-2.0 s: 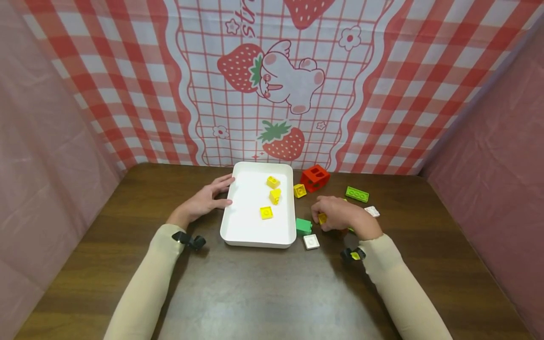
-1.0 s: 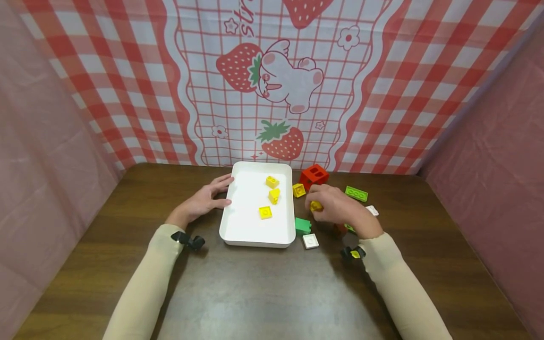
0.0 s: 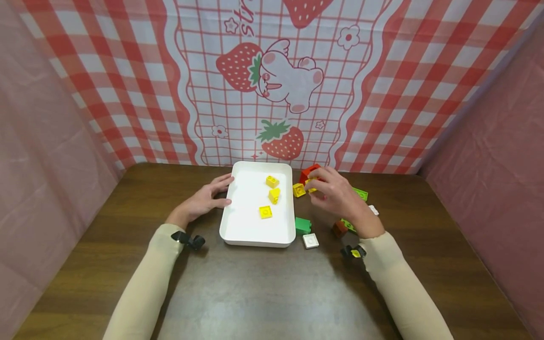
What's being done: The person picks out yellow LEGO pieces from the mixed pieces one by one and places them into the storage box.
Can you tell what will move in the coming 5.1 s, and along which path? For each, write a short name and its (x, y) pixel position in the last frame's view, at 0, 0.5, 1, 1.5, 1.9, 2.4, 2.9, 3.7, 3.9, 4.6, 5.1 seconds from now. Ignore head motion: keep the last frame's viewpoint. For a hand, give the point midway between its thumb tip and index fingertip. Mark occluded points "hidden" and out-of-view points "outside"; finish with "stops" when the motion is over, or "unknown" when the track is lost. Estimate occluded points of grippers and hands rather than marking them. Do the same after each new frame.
flat yellow square LEGO piece: (311, 186) (313, 189) (313, 186) (314, 175) (312, 177) (302, 180) (289, 179) (276, 176) (273, 176) (264, 174) (262, 183)
right hand: (311, 193) (313, 194) (313, 192) (313, 180) (310, 182) (300, 185) (287, 185) (273, 183) (271, 183) (263, 181) (262, 192)

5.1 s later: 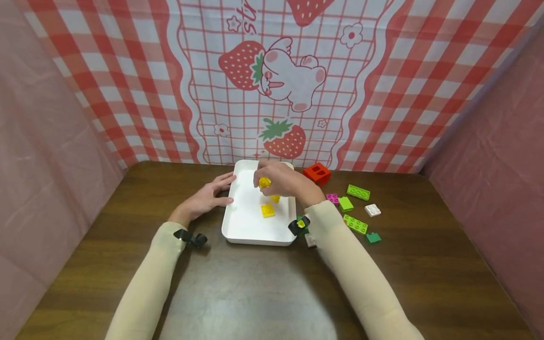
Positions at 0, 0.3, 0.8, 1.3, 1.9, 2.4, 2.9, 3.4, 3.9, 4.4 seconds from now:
flat yellow square LEGO piece: (264, 182) (262, 188) (263, 192) (264, 196) (265, 199) stops
right hand: (264, 191) (262, 196) (264, 202) (267, 206) (268, 209) (269, 209) (263, 209) (263, 208) (264, 205) (262, 197)

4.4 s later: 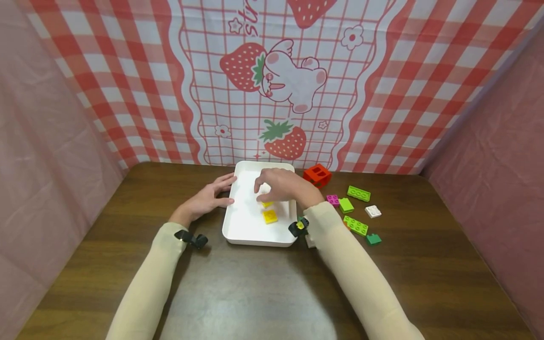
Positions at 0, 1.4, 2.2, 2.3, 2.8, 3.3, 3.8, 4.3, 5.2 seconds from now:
right hand: (262, 198) (267, 193) (281, 192) (282, 192) (290, 192) (301, 189) (311, 183) (305, 188) (302, 191)

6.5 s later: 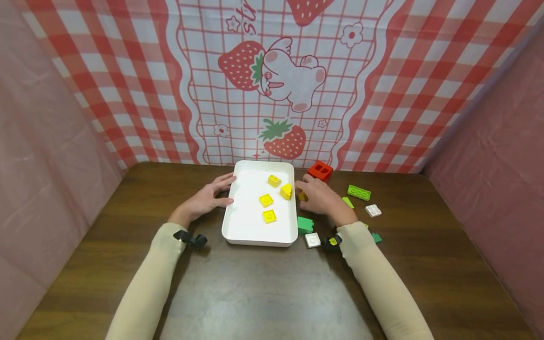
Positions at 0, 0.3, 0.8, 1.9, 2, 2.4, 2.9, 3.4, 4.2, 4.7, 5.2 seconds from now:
yellow square LEGO brick: (302, 195) (302, 197) (302, 196) (306, 182) (306, 180) (307, 175) (308, 172) (308, 171) (307, 164) (305, 162) (301, 159)
right hand: (301, 199) (301, 199) (301, 199) (304, 183) (304, 182) (305, 176) (307, 171) (306, 170) (307, 163) (304, 161) (299, 159)

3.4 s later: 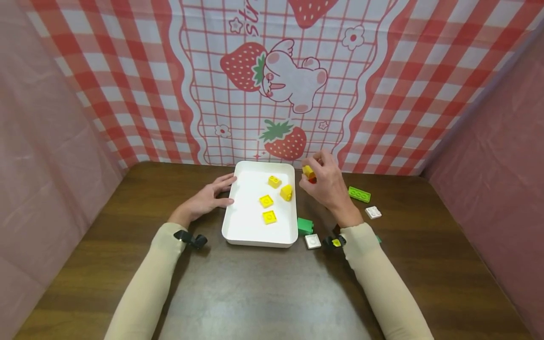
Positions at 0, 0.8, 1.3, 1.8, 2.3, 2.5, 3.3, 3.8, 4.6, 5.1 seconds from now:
yellow square LEGO brick: (309, 172) (308, 165) (306, 163) (302, 160) (297, 159) (292, 156) (281, 155) (271, 153) (258, 163) (258, 170)
right hand: (306, 171) (307, 164) (304, 162) (300, 160) (295, 159) (291, 157) (280, 154) (270, 154) (258, 163) (257, 172)

